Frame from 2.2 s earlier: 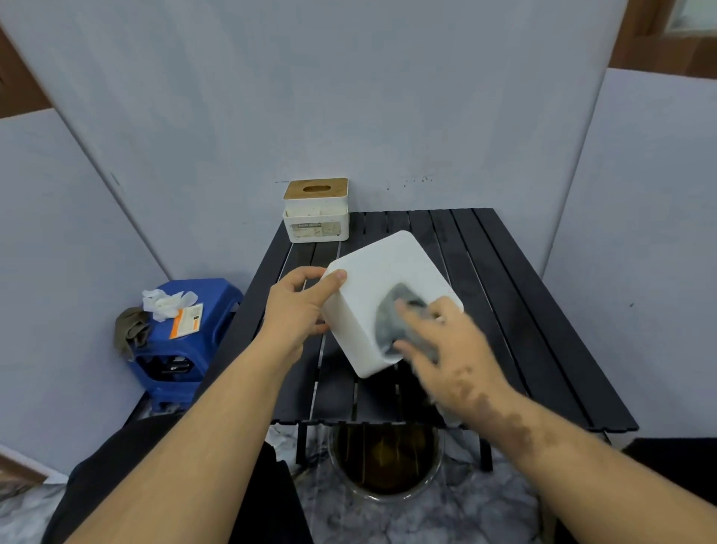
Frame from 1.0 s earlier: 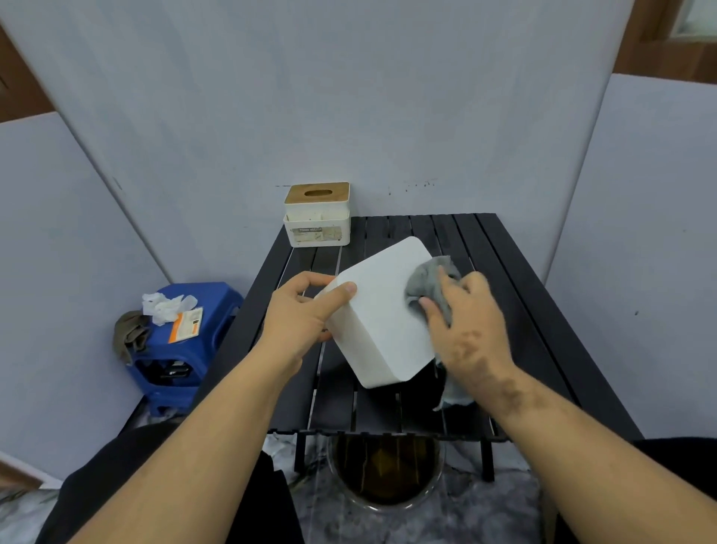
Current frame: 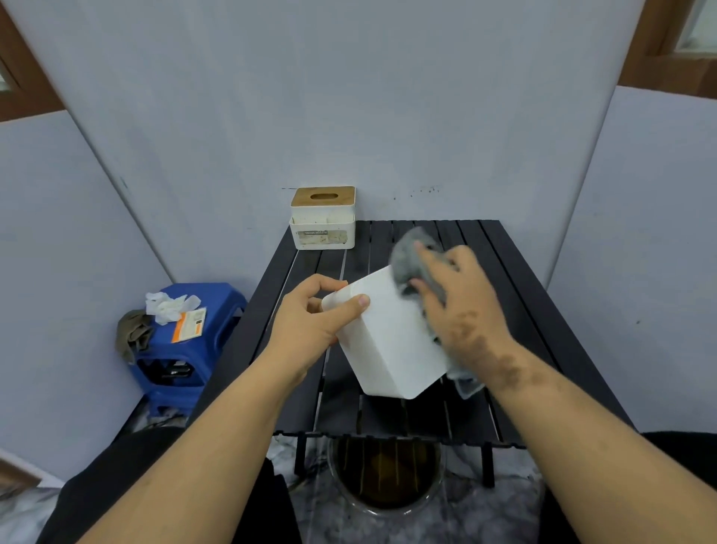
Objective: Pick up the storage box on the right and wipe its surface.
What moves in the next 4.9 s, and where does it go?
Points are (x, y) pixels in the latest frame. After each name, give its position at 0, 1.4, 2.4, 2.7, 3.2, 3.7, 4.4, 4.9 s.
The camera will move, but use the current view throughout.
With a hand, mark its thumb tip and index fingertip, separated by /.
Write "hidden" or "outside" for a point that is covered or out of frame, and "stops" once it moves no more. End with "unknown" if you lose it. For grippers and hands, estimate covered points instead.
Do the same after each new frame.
white storage box with wooden lid: (392, 329) (372, 340) (379, 340) (379, 339) (398, 346) (396, 355) (410, 358) (415, 356)
gray cleaning cloth: (413, 262) (419, 345) (475, 362) (464, 357) (474, 371) (489, 382) (417, 341) (427, 335)
left hand: (362, 297)/(350, 291) (340, 386)/(337, 288) (328, 390)/(320, 296) (325, 384)/(321, 289) (360, 411)/(348, 295) (370, 392)/(352, 316) (388, 399)/(372, 325) (393, 397)/(373, 323)
right hand: (418, 280)/(418, 242) (424, 359)/(414, 307) (461, 326)/(455, 318) (455, 323)/(444, 306) (468, 357)/(467, 314) (469, 364)/(465, 323) (416, 349)/(404, 315) (431, 358)/(419, 323)

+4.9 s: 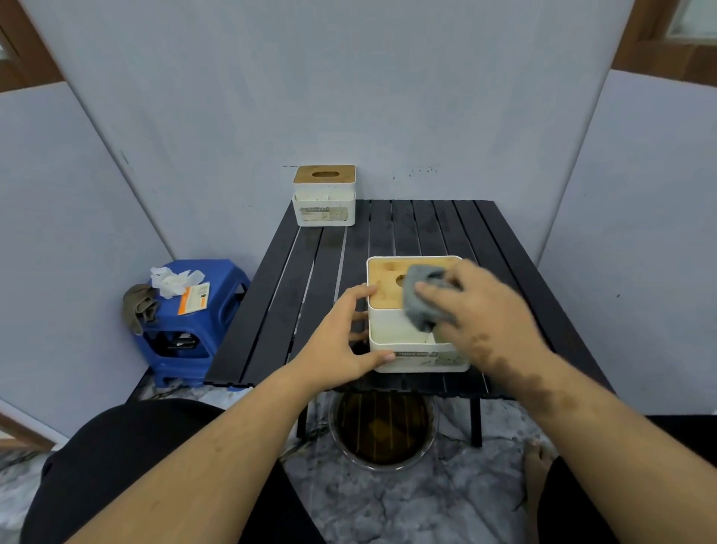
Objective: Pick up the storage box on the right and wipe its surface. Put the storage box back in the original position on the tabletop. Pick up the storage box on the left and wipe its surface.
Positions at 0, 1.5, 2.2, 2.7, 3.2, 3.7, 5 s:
white storage box with wooden lid: (417, 314) (413, 293) (417, 197) stops
gray cleaning cloth: (427, 297) (477, 294) (461, 211) (458, 214) (472, 214) (513, 277) (353, 207)
left hand: (395, 354)/(377, 288) (393, 330)/(373, 268) (407, 217)/(393, 182) (410, 209)/(396, 180) (402, 216)/(382, 192) (330, 307)/(334, 298) (304, 209)/(296, 194)
right hand: (430, 318)/(420, 286) (441, 333)/(465, 288) (437, 216)/(456, 188) (437, 212)/(454, 188) (456, 209)/(476, 191) (489, 282)/(497, 237) (330, 211)/(351, 178)

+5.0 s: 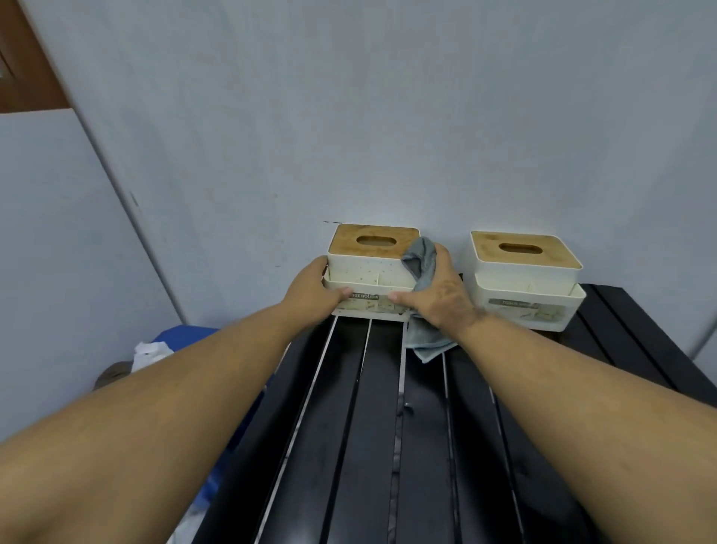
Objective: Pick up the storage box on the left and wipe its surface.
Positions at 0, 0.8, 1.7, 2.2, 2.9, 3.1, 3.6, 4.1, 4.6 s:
white storage box with wooden lid: (372, 273) outside outside outside outside outside outside outside outside
gray cleaning cloth: (422, 294) outside outside outside (547, 498) (489, 504) (584, 501) (569, 480) (666, 539)
left hand: (349, 290)/(339, 265) outside outside outside outside outside outside outside outside
right hand: (388, 299)/(421, 248) outside outside outside/(505, 536) (539, 468)/(589, 483) (485, 507)/(525, 505) (539, 471)/(552, 492) (562, 484)/(570, 493) (621, 512)/outside

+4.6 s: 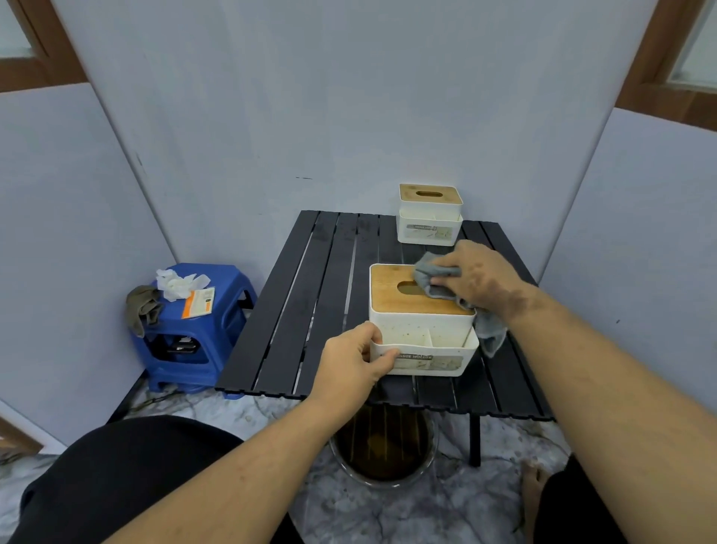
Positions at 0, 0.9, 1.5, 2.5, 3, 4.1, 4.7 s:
gray cleaning cloth: (443, 283) (379, 298) (471, 297) (465, 296) (444, 311) (491, 339) (497, 351)
left hand: (397, 348)/(378, 354) (395, 351)/(375, 355) (393, 350)/(374, 353) (392, 348)/(375, 350) (394, 348)/(375, 349) (397, 362)/(382, 347) (392, 325)/(372, 300)
right hand: (430, 278)/(436, 286) (378, 299)/(371, 289) (468, 298)/(476, 291) (446, 276)/(446, 280) (435, 309)/(432, 317) (474, 338)/(483, 317) (473, 311)/(482, 295)

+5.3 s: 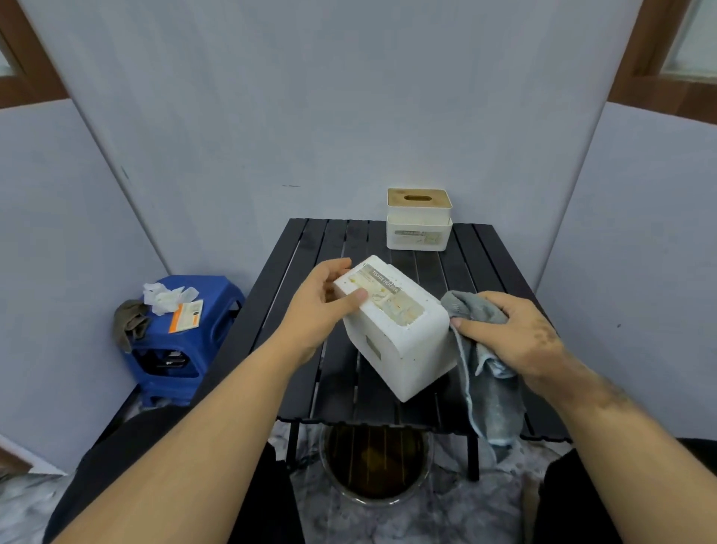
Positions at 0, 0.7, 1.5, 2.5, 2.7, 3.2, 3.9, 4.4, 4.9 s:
white storage box with wooden lid: (398, 325) (374, 326) (376, 326) (380, 323) (384, 324) (385, 324) (388, 323) (392, 322) (394, 319)
gray cleaning cloth: (485, 365) (458, 379) (438, 361) (441, 338) (432, 330) (447, 333) (450, 332) (442, 298) (436, 292)
left hand: (368, 293)/(354, 264) (353, 311)/(350, 281) (356, 331)/(359, 307) (364, 329)/(363, 308) (365, 328)/(364, 306) (367, 328)/(365, 307) (368, 329)/(367, 307) (370, 330)/(371, 308) (374, 327)/(372, 306)
right hand: (453, 322)/(454, 310) (431, 341)/(437, 318) (407, 344)/(404, 317) (415, 327)/(428, 298) (400, 322)/(420, 296) (424, 334)/(428, 304) (421, 334)/(442, 300) (410, 296)/(426, 269) (407, 293)/(424, 267)

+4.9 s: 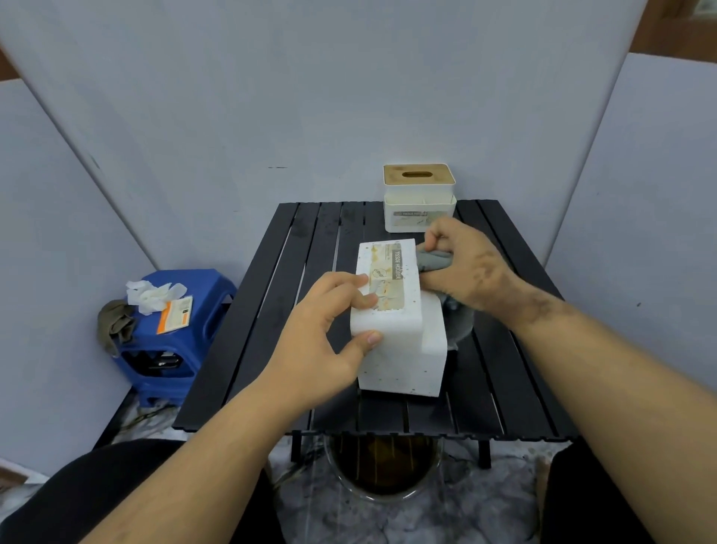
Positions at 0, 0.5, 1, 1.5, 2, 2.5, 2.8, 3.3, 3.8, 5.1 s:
white storage box with wooden lid: (399, 319) (402, 322) (406, 325) (409, 328) (411, 327) (414, 329) stops
gray cleaning cloth: (445, 283) (470, 283) (481, 284) (485, 289) (515, 306) (473, 335) (471, 322) (473, 343) (499, 339) (475, 344)
left hand: (377, 330)/(373, 305) (378, 333)/(377, 307) (382, 336)/(380, 311) (383, 339)/(382, 313) (386, 340)/(381, 311) (391, 337)/(388, 310) (393, 335)/(389, 310) (395, 335)/(390, 309) stops
right hand: (412, 285)/(431, 255) (439, 282)/(458, 248) (454, 282)/(476, 252) (444, 291)/(466, 260) (489, 309)/(511, 277) (455, 338)/(469, 303) (442, 329)/(460, 300) (437, 338)/(457, 306) (459, 336)/(480, 306) (438, 335)/(452, 310)

